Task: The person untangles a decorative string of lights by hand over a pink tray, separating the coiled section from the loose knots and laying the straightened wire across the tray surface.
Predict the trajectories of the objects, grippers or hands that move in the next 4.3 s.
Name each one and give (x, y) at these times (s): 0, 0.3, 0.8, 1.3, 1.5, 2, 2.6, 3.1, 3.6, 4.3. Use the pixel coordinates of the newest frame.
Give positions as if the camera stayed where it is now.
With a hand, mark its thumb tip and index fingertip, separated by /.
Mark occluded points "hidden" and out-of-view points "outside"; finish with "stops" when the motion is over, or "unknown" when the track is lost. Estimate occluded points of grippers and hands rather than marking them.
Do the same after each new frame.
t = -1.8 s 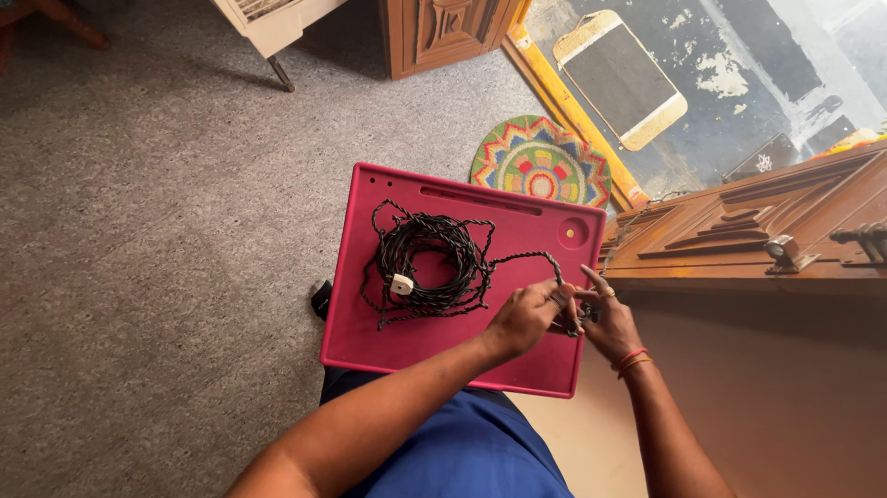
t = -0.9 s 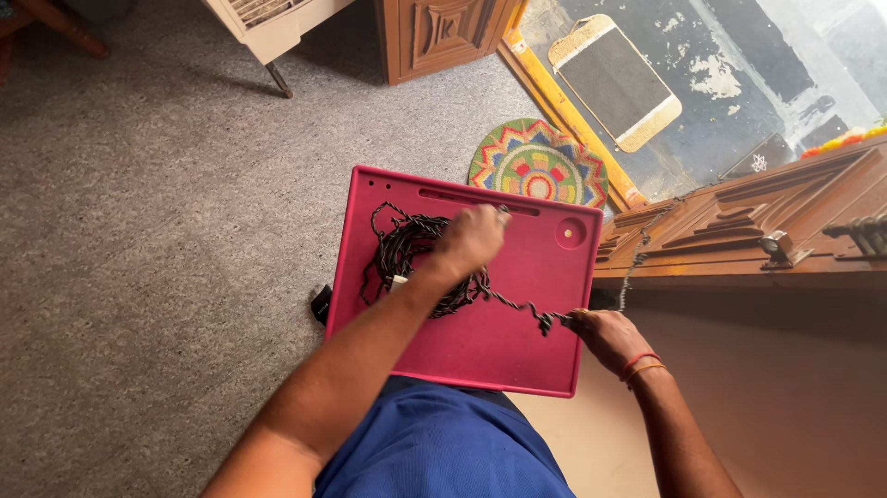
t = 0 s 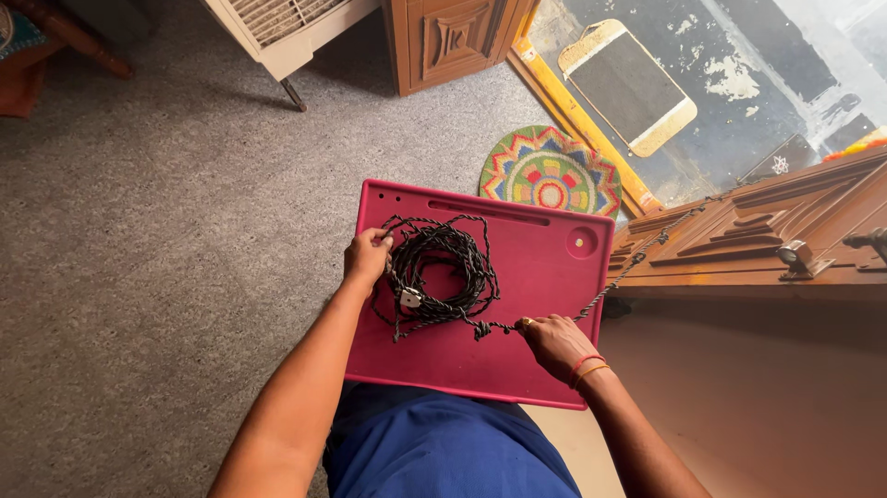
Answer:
black twisted string-light wire with white plug: (443, 277) (441, 276) (442, 276) (447, 275) (448, 280) (445, 283) (436, 264) (423, 254) (414, 256) (412, 260)
left hand: (392, 239)/(391, 235) (385, 262)/(374, 255) (416, 268)/(385, 250) (418, 266)/(380, 246) (418, 271)/(387, 260) (413, 272)/(387, 261) (402, 254)/(391, 245) (389, 242)/(358, 237) (365, 258)/(334, 244) (402, 293)/(406, 298)
right hand: (529, 330)/(524, 332) (518, 330)/(515, 333) (514, 300)/(514, 300) (518, 297)/(517, 297) (522, 297)/(520, 296) (525, 302)/(524, 300) (523, 307)/(522, 299) (491, 313)/(487, 308) (455, 328)/(460, 315) (470, 313)/(472, 309)

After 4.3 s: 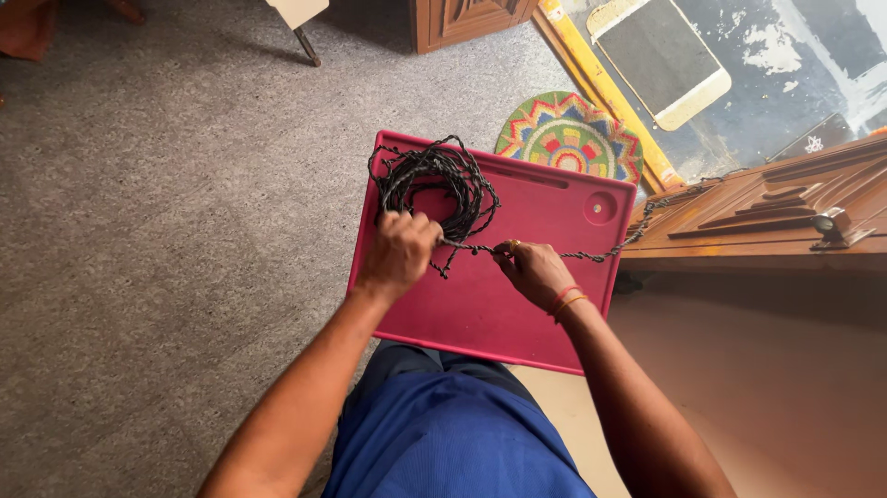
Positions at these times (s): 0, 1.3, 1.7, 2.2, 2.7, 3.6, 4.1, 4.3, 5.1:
black twisted string-light wire with white plug: (441, 202) (465, 214) (458, 215) (449, 213) (457, 220) (461, 224) stops
left hand: (430, 234)/(435, 240) (545, 336)/(541, 329) (520, 359)/(516, 356) (498, 322)/(517, 312) (467, 287)/(480, 267) (580, 307)/(593, 305) (567, 314)/(573, 307) (550, 302)/(559, 298) (582, 301)/(604, 300)
right hand: (499, 257)/(500, 254) (629, 356)/(667, 332) (581, 352)/(584, 348) (584, 362)/(591, 363) (587, 356)/(595, 357) (584, 348)/(591, 351) stops

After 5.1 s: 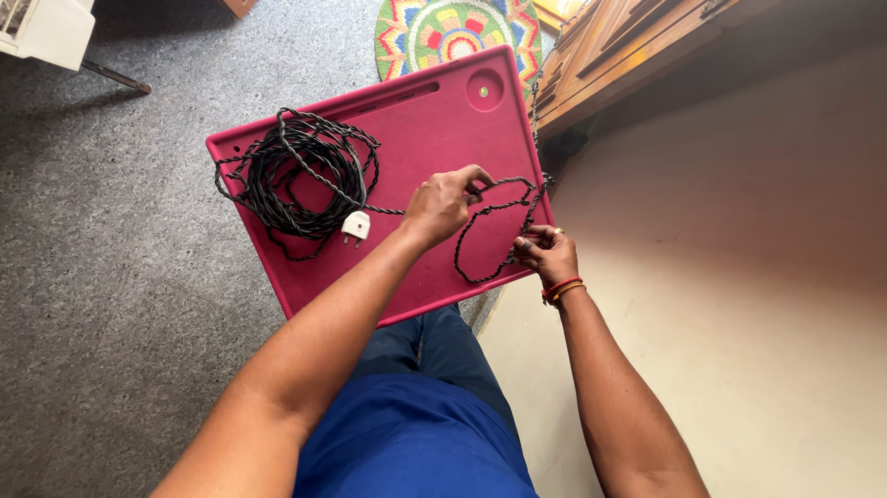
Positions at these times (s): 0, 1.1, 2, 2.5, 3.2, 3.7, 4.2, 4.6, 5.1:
left hand: (469, 195)/(488, 182) (462, 267)/(471, 267) (365, 235)/(358, 211) (315, 152)/(317, 149) (342, 211)/(349, 199) (346, 265)/(341, 237) (363, 254)/(333, 234) (395, 277)/(382, 269) (494, 277)/(488, 274)
right hand: (521, 238)/(526, 230) (530, 240)/(516, 217) (529, 224)/(529, 220) (529, 218)/(527, 217) (528, 214)/(526, 212) stops

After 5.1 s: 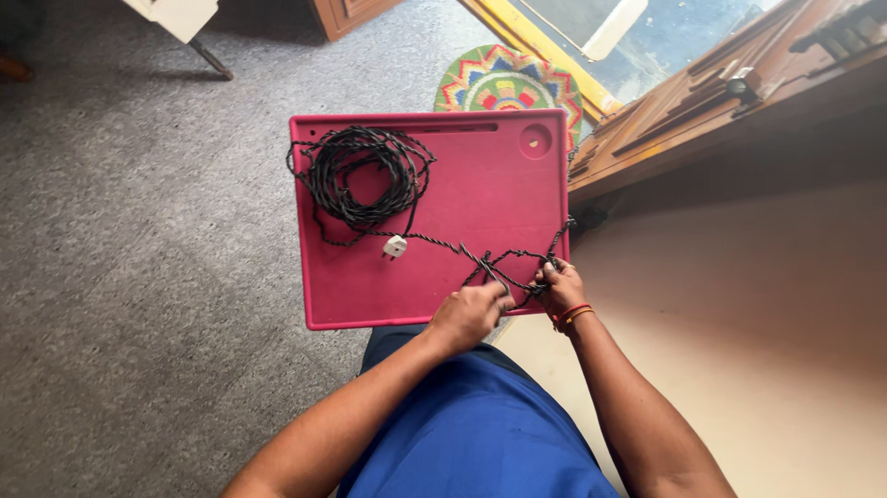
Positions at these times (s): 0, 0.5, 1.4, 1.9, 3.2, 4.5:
left hand: (508, 301)/(502, 298) (462, 270)/(460, 263) (528, 254)/(525, 253) (523, 289)/(509, 267) (497, 286)/(499, 266) (501, 230)/(503, 233)
right hand: (547, 260)/(545, 259) (545, 262)/(544, 261) (550, 259)/(548, 253) (557, 252)/(539, 250) (549, 237)/(548, 226) (546, 239)/(538, 239)

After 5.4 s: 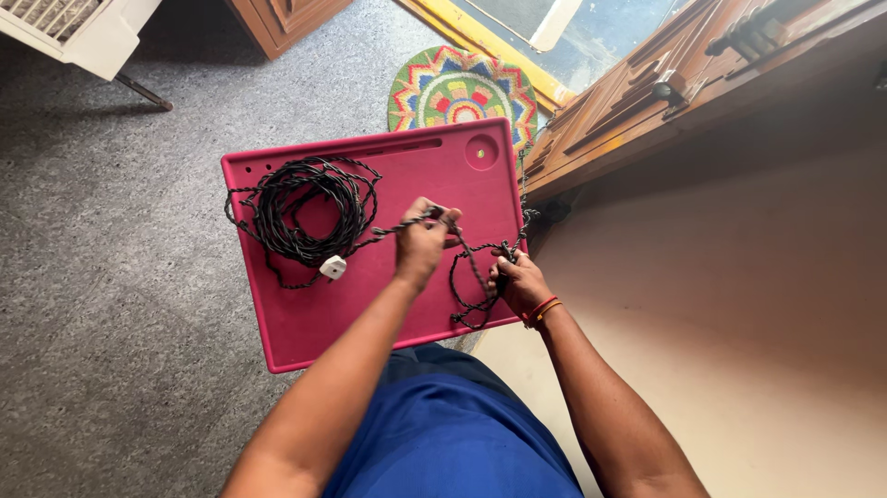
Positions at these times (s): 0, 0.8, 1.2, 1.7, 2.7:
left hand: (460, 209)/(450, 217) (426, 176)/(424, 176) (447, 210)/(447, 203) (461, 245)/(471, 233) (440, 227)/(453, 219)
right hand: (501, 256)/(496, 252) (506, 264)/(506, 258) (479, 268)/(477, 261) (468, 265)/(462, 260) (479, 265)/(473, 258)

